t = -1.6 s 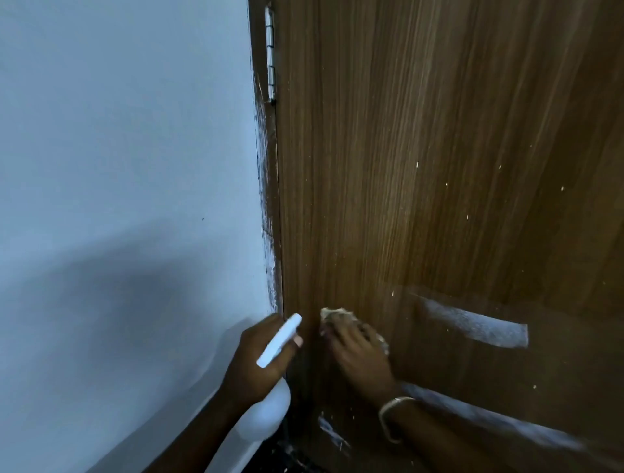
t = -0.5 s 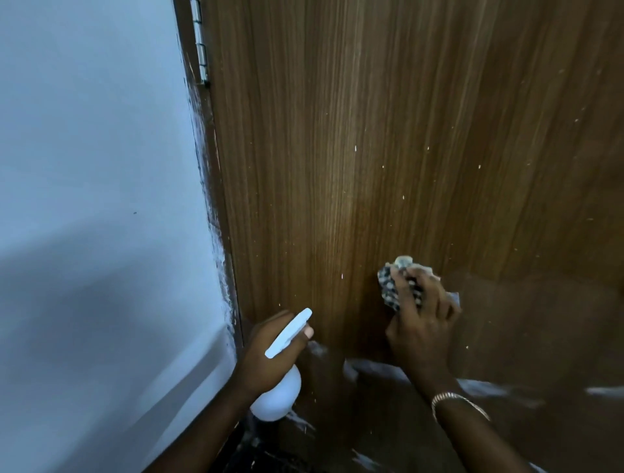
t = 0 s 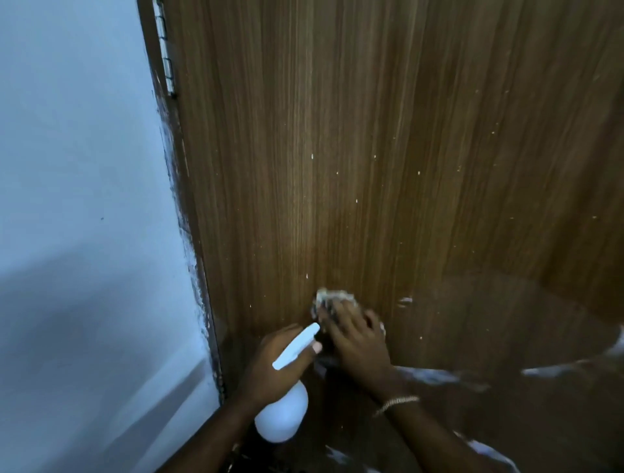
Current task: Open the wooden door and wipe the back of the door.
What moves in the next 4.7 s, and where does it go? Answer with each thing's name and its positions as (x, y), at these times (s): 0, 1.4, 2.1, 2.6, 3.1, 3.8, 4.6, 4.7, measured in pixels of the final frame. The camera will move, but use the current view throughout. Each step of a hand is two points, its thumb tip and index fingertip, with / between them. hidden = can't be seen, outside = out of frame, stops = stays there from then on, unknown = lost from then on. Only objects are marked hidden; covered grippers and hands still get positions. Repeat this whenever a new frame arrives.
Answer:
white spray bottle: (285, 394) (388, 382) (450, 416) (481, 435) (457, 467) outside outside outside
black and white checkered cloth: (336, 305) (455, 342) outside outside outside (530, 448) (445, 403) (480, 425)
left hand: (317, 340)/(318, 344) (426, 333)/(423, 329) (491, 364)/(495, 357) (527, 395)/(507, 361) (496, 416)/(481, 392) (469, 466)/outside (396, 450)/(389, 453) (394, 459)/(385, 462)
right hand: (332, 345)/(328, 304) (454, 372)/(453, 336) outside outside (623, 429)/outside outside/(527, 436) (443, 421)/(449, 394) (478, 435)/(496, 414)

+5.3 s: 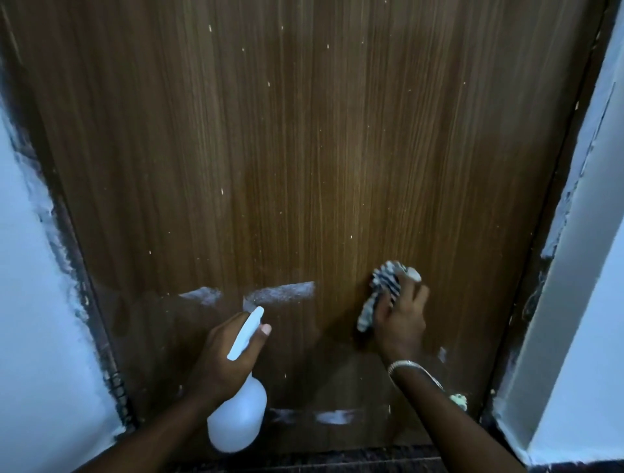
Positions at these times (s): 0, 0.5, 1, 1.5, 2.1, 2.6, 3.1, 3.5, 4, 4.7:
white spray bottle: (240, 394) (192, 396) (140, 413) (110, 415) (47, 431) (38, 455) outside outside (60, 471) (70, 470)
black and white checkered cloth: (386, 285) (329, 270) (264, 263) (176, 271) (137, 322) (106, 361) (217, 301) (144, 398) (146, 428) (157, 441)
left hand: (266, 330)/(268, 332) (217, 324)/(215, 305) (167, 338)/(160, 317) (134, 337)/(131, 314) (62, 345)/(68, 352) (63, 370)/(67, 372) (130, 395)/(136, 378) (107, 415)/(104, 421) (88, 381)/(97, 376) (101, 383)/(107, 382)
right hand: (386, 292)/(398, 274) (327, 283)/(335, 261) (265, 285)/(269, 258) (182, 293)/(178, 267) (121, 357)/(109, 343) (121, 381)/(104, 365) (223, 329)/(219, 295) (164, 404)/(147, 395) (170, 446)/(160, 434) (165, 469)/(167, 462)

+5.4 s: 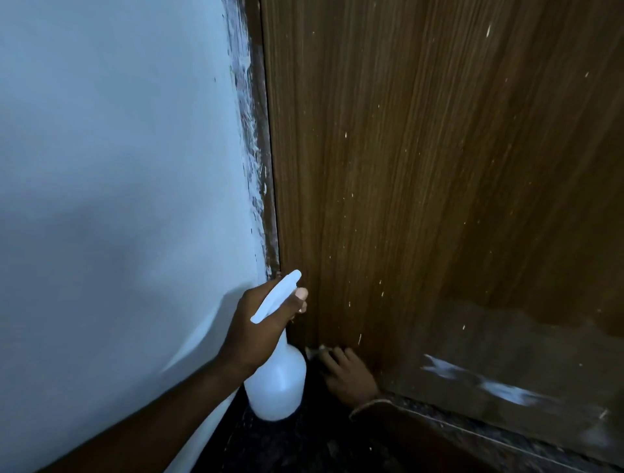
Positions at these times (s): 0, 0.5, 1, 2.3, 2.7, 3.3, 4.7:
white spray bottle: (277, 360) (300, 379) (337, 444) (341, 427) (370, 430) (430, 393) (560, 417)
black and white checkered cloth: (317, 354) (347, 354) (419, 294) (412, 396) (529, 397) (518, 384) outside
left hand: (299, 293)/(304, 286) (327, 320)/(326, 303) (382, 390)/(358, 405) (383, 391)/(373, 382) (413, 391)/(406, 386) (483, 359)/(471, 354) outside/(594, 384)
right hand: (332, 377)/(327, 367) (362, 372)/(354, 358) (412, 317)/(417, 300) (428, 425)/(418, 410) (500, 418)/(529, 394) (522, 401)/(538, 375) outside

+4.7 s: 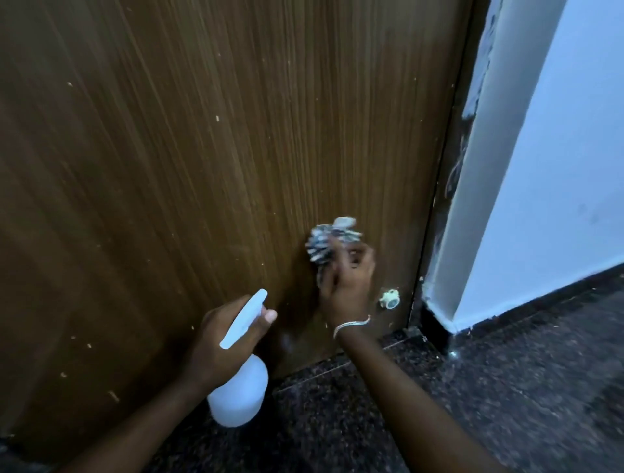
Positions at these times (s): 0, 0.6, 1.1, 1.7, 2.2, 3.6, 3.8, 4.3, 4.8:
white spray bottle: (241, 372) (284, 321) (291, 321) (280, 336) (290, 344) (263, 432) (267, 425) (232, 427) (222, 437)
black and white checkered cloth: (331, 243) (407, 212) (416, 259) (354, 313) (352, 321) (414, 276) (408, 271) (368, 313) (374, 264)
left hand: (274, 309)/(261, 328) (317, 262)/(304, 277) (327, 263)/(314, 278) (313, 278)/(297, 297) (321, 291)/(311, 302) (311, 376)/(287, 390) (314, 369)/(293, 384) (279, 362)/(255, 382) (270, 366)/(249, 388)
right hand: (336, 262)/(335, 233) (409, 223)/(429, 206) (412, 284)/(421, 252) (367, 306)/(374, 305) (359, 332)/(369, 308) (416, 289)/(415, 268) (415, 285)/(411, 266) (373, 321)/(376, 310) (376, 272)/(383, 252)

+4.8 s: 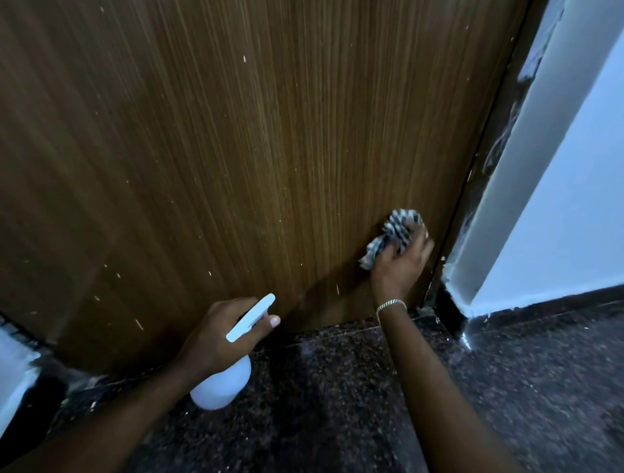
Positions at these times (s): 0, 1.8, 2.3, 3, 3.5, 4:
white spray bottle: (226, 370) (126, 380) (81, 339) hidden hidden hidden
black and white checkered cloth: (394, 234) (187, 347) (222, 279) hidden hidden hidden
left hand: (277, 317)/(254, 332) (166, 311)/(155, 326) (109, 250)/(110, 268) unknown
right hand: (395, 242)/(405, 223) (184, 345)/(183, 339) (226, 266)/(226, 249) unknown

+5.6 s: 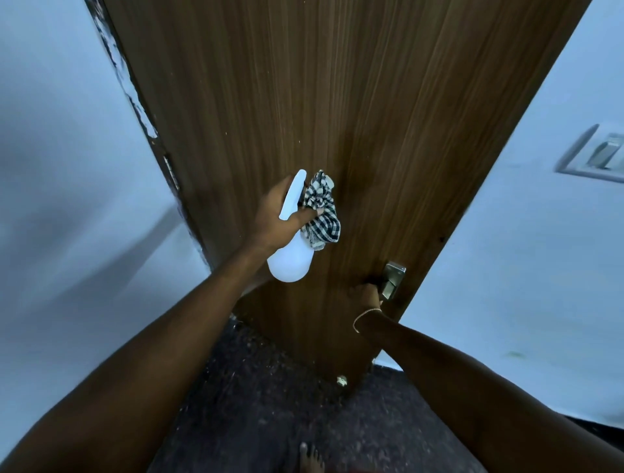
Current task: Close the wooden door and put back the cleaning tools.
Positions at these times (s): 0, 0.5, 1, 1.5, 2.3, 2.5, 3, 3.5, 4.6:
white spray bottle: (292, 241) (273, 351) (262, 438) outside outside outside outside (212, 372) hidden
black and white checkered cloth: (321, 211) (299, 309) (282, 378) (275, 432) outside outside (193, 452) (219, 326) (312, 193)
brown wooden door: (327, 141) (314, 165) (300, 190) (302, 229) (207, 262) (161, 275) (42, 275) outside outside
left hand: (314, 207)/(300, 175) (293, 308)/(272, 274) (273, 386)/(258, 362) (264, 439)/(246, 425) outside outside (181, 463)/(154, 439) (211, 328)/(200, 312) unknown

